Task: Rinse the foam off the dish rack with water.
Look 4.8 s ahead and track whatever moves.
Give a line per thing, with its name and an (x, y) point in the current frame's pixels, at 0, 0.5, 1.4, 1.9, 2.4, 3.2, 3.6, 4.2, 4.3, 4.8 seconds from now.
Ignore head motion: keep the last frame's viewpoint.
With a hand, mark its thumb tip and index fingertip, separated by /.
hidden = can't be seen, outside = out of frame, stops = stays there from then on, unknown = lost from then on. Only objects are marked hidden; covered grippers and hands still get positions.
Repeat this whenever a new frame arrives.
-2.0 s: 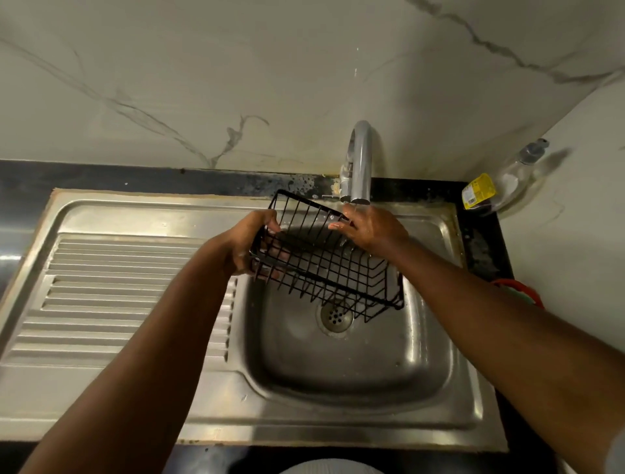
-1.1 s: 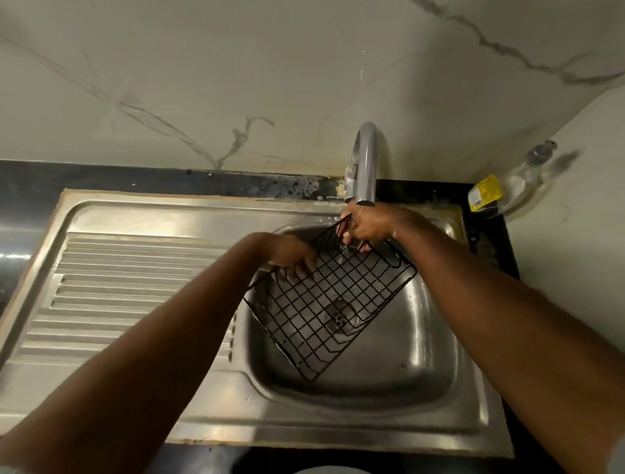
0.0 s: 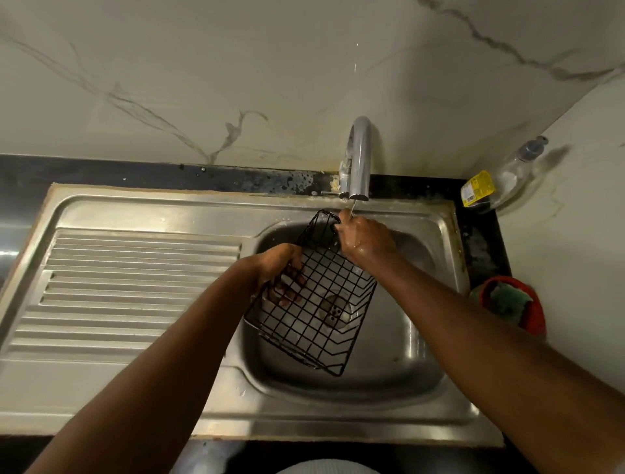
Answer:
black wire dish rack: (314, 295) (319, 288) (346, 302) (345, 292) (339, 281) (325, 260) (329, 251) (338, 291) (341, 291) (337, 288)
left hand: (296, 267)/(304, 273) (299, 260)/(305, 270) (315, 236)/(315, 242) (311, 256)/(316, 260) (291, 259)/(297, 263) (275, 256)/(279, 253) (283, 239)/(288, 255) (300, 272)/(307, 272) (306, 272)/(317, 272) (306, 266)/(312, 271)
right hand: (339, 223)/(344, 213) (340, 229)/(332, 202) (344, 229)/(331, 223) (301, 214)/(303, 213) (336, 238)/(342, 230) (363, 243)/(366, 241) (382, 234)/(372, 239) (369, 230)/(367, 241) (367, 227)/(364, 235) (318, 260)/(313, 248)

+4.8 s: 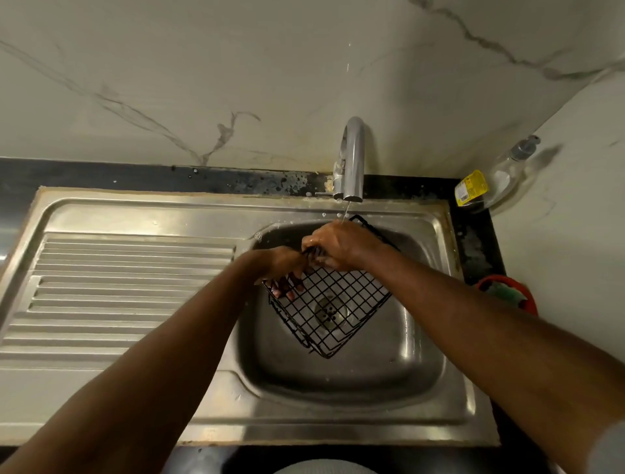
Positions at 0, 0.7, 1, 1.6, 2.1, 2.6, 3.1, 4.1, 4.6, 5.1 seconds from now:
black wire dish rack: (332, 289) (317, 295) (322, 307) (317, 301) (335, 311) (324, 266) (318, 269) (325, 278) (327, 274) (323, 268)
left hand: (301, 267)/(307, 272) (283, 284)/(292, 285) (314, 253)/(302, 267) (292, 246)/(298, 255) (315, 247)/(329, 249) (278, 230)/(290, 231) (270, 222)/(288, 232) (282, 237)/(290, 247) (281, 239)/(290, 244) (271, 245)/(286, 238)
right hand: (313, 261)/(308, 249) (348, 232)/(348, 227) (323, 228)/(319, 220) (346, 240)/(348, 243) (315, 239)/(311, 230) (362, 243)/(340, 271) (342, 262)/(335, 258) (322, 251)/(322, 238) (339, 237)/(337, 228) (389, 237)/(359, 267)

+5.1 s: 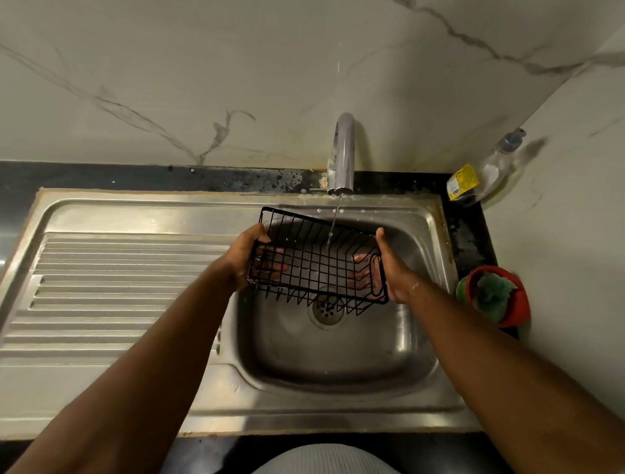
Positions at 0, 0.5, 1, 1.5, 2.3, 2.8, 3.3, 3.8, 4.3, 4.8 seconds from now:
black wire dish rack: (318, 262) (328, 263) (336, 257) (342, 256) (344, 257) (317, 255) (332, 238) (328, 239) (330, 261) (328, 280)
left hand: (267, 240)/(282, 234) (255, 222)/(288, 251) (268, 216)/(291, 229) (303, 235)/(304, 238) (278, 229)/(297, 238) (257, 231)/(267, 245) (265, 200)/(276, 230) (264, 200)/(281, 230) (268, 222)/(285, 237) (287, 246)/(282, 258)
right hand: (382, 230)/(354, 261) (397, 214)/(367, 228) (384, 234)/(371, 247) (394, 249)/(388, 225) (287, 239)/(287, 207) (373, 217)/(367, 233) (384, 195)/(379, 219) (382, 198)/(374, 224) (391, 231)/(387, 238) (380, 262)/(372, 276)

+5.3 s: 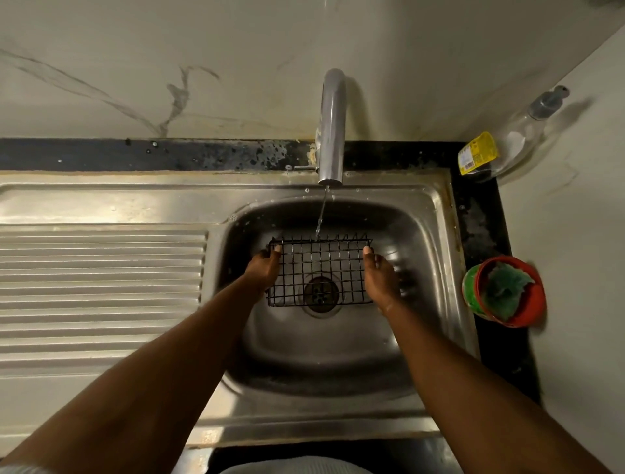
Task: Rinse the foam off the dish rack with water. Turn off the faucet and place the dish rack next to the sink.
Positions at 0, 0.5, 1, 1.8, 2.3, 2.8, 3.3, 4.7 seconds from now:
black wire dish rack: (320, 271) (321, 272) (319, 276) (319, 272) (321, 274) (326, 278) (284, 279) (66, 294)
chrome faucet lever: (305, 168) (305, 168) (301, 166) (317, 165) stops
left hand: (279, 244)/(275, 258) (288, 234)/(274, 238) (269, 230)/(263, 234) (284, 238)/(277, 246) (281, 252)/(268, 260) (275, 248)/(267, 251) (219, 234)/(217, 241) outside
right hand: (368, 247)/(365, 259) (345, 204)/(350, 194) (293, 172)/(298, 168) (374, 215)/(368, 219) (378, 245)/(373, 259) (397, 249)/(384, 262) (358, 253)/(350, 262) (120, 256)/(141, 283)

